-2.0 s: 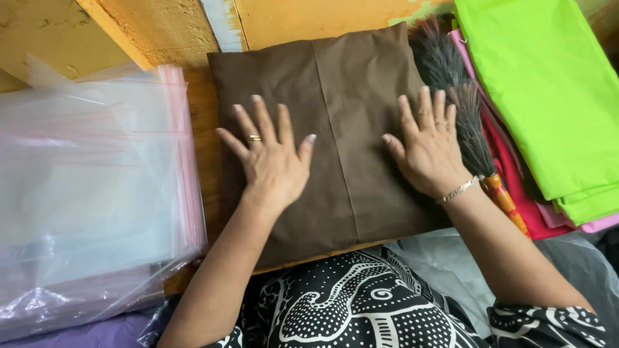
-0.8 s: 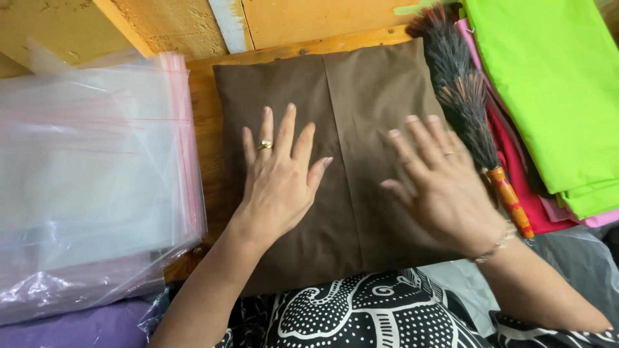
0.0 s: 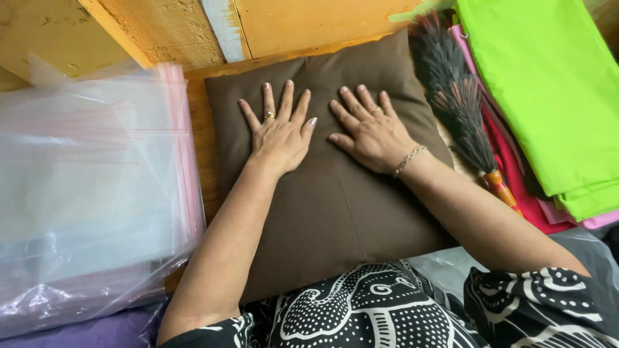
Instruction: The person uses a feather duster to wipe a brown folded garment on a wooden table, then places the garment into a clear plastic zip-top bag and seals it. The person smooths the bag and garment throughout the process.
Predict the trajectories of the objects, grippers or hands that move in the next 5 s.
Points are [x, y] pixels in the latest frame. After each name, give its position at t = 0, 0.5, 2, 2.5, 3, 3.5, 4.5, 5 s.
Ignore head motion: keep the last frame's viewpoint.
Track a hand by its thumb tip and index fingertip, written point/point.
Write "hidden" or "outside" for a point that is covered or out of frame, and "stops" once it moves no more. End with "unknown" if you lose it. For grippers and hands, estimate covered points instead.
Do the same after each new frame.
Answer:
brown folded fabric cushion: [335, 166] [330, 162] [331, 126] [325, 124] [325, 124] [329, 124] [339, 155] [337, 156]
feather duster with orange handle: [467, 118] [467, 118] [458, 101] [484, 88] [365, 142] [461, 106] [467, 115] [467, 115]
left hand: [314, 120]/[306, 93] [321, 133]/[309, 102] [290, 147]/[252, 111] [307, 158]/[258, 107] [309, 174]/[270, 121] [323, 165]/[290, 125] [312, 121]/[299, 89] [305, 119]/[294, 91]
right hand: [330, 138]/[331, 102] [323, 136]/[323, 98] [448, 107]/[476, 106] [492, 124]/[496, 116] [407, 159]/[388, 135] [429, 133]/[451, 108] [379, 102]/[388, 73] [341, 103]/[344, 70]

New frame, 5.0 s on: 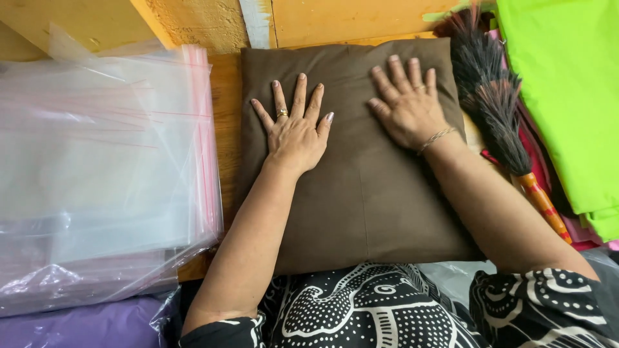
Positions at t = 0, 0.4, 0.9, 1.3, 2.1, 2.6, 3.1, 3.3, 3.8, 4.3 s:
brown folded fabric cushion: [360, 155] [358, 153] [359, 152] [369, 143] [379, 139] stops
clear plastic zip-top bag: [108, 159] [108, 159] [108, 159] [108, 159] [108, 159] [108, 159] [108, 159] [64, 188] [62, 192] [38, 218]
left hand: [331, 114]/[320, 85] [333, 116]/[321, 84] [367, 154]/[349, 120] [353, 164]/[327, 122] [351, 176]/[339, 135] [364, 189]/[351, 153] [203, 147]/[156, 133] [207, 144]/[166, 140] [185, 158]/[183, 157] [165, 118]/[168, 135]
right hand: [368, 100]/[373, 67] [372, 174]/[370, 131] [433, 150]/[461, 109] [451, 129]/[463, 98] [407, 209]/[416, 159] [381, 205]/[387, 167] [382, 213]/[383, 179] [373, 220]/[366, 184] [330, 211]/[314, 176] [260, 213]/[262, 140]

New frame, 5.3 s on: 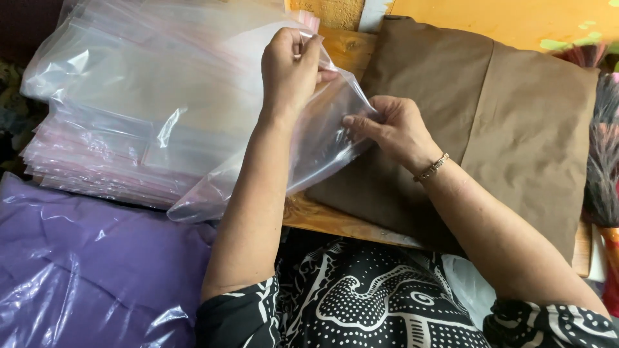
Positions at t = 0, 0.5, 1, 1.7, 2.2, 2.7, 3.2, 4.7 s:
brown folded fabric cushion: [464, 137] [464, 137] [464, 137] [464, 137] [464, 137] [470, 146] [473, 142] [510, 173]
clear plastic zip-top bag: [218, 106] [268, 107] [299, 108] [319, 114] [319, 113] [328, 92] [325, 91] [357, 95]
left hand: [319, 36]/[316, 46] [390, 170]/[372, 145] [381, 130]/[369, 129] [365, 103]/[361, 92] [366, 128]/[360, 122] [407, 147]/[357, 95] [402, 153]/[356, 99] [369, 125]/[393, 100]
right hand: [346, 121]/[355, 128] [394, 105]/[413, 83] [388, 103]/[392, 118] [406, 108]/[410, 102] [385, 132]/[400, 110] [478, 71]/[490, 50] [490, 96]/[506, 68] [530, 179]/[502, 133]

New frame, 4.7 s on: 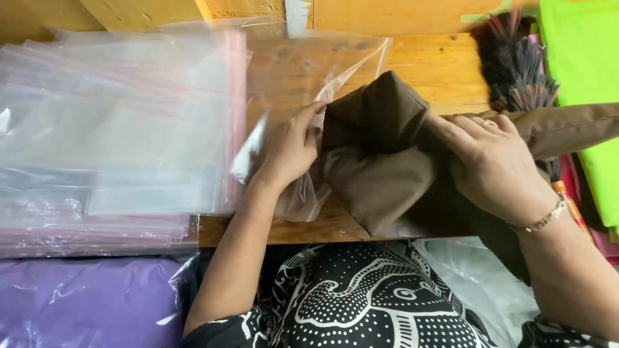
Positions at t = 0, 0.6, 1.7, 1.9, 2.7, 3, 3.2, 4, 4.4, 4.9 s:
brown folded fabric cushion: [440, 155] [452, 159] [443, 135] [445, 130] [442, 131] [444, 120] [444, 121] [423, 137] [418, 138] [413, 137]
clear plastic zip-top bag: [266, 111] [288, 105] [323, 97] [325, 88] [326, 103] [328, 99] [329, 104] [313, 101] stops
left hand: [309, 130]/[326, 102] [346, 124]/[357, 107] [380, 185]/[358, 158] [342, 165]/[330, 153] [373, 167]/[370, 180] [353, 175]/[352, 182] [393, 187]/[376, 191] [392, 145]/[377, 88] [382, 154]/[367, 106] [401, 151]/[377, 90]
right hand: [464, 156]/[427, 117] [410, 161]/[377, 146] [423, 113]/[408, 85] [434, 104]/[412, 79] [418, 95]/[421, 77] [451, 85]/[452, 61] [440, 84]/[447, 66] [388, 142]/[390, 115] [406, 187]/[432, 84] [441, 219]/[460, 148]

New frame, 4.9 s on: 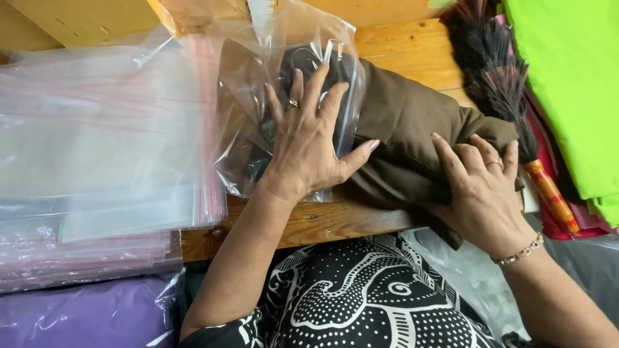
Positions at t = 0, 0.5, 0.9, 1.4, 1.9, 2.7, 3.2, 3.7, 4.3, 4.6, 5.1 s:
brown folded fabric cushion: [387, 130] [376, 147] [368, 150] [361, 157] [376, 154] [431, 131] [414, 135] [384, 119] [359, 122] [364, 116] [385, 116]
clear plastic zip-top bag: [280, 102] [278, 114] [285, 110] [294, 122] [311, 124] [375, 110] [354, 114] [355, 108] [352, 113] [356, 111] [373, 111]
left hand: [375, 147]/[345, 86] [345, 96]/[345, 84] [397, 96]/[402, 83] [432, 145]/[410, 86] [414, 150]/[393, 78] [472, 199]/[463, 106] [454, 176]/[443, 100] [475, 189]/[475, 112] [448, 161]/[433, 91] [452, 170]/[437, 98] [457, 175]/[448, 105]
right hand: [425, 210]/[436, 137] [435, 176]/[413, 154] [453, 173]/[441, 137] [435, 180]/[426, 149] [468, 169]/[458, 135] [524, 169]/[519, 133] [484, 202]/[500, 134] [465, 170]/[493, 100] [456, 126]/[464, 140] [466, 123]/[472, 136] [466, 142]/[468, 136]

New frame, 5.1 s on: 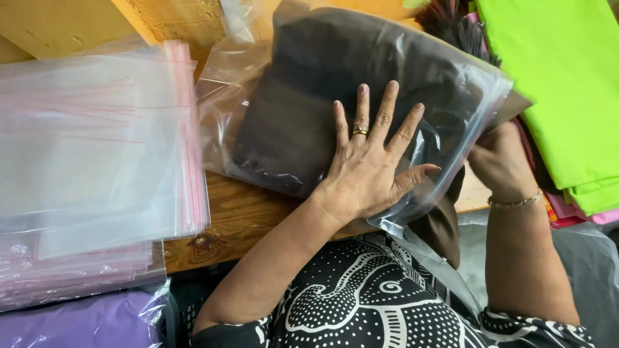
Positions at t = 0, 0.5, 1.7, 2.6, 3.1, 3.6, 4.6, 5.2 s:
brown folded fabric cushion: [363, 116] [386, 118] [411, 129] [383, 127] [364, 129] [354, 148] [412, 158] [358, 148]
clear plastic zip-top bag: [348, 111] [369, 112] [397, 121] [369, 128] [356, 125] [352, 146] [379, 152] [325, 139]
left hand: [433, 171]/[421, 102] [423, 175]/[411, 109] [380, 162]/[359, 105] [351, 96]/[313, 43] [363, 127]/[331, 73] [369, 153]/[336, 149] [300, 118]/[272, 72] [357, 68]/[319, 22]
right hand: [444, 138]/[446, 132] [505, 89]/[507, 81] [500, 128]/[500, 123] [515, 134]/[513, 127] [507, 151]/[504, 143] [504, 126]/[499, 114] [576, 93]/[586, 76] [432, 131]/[442, 83]

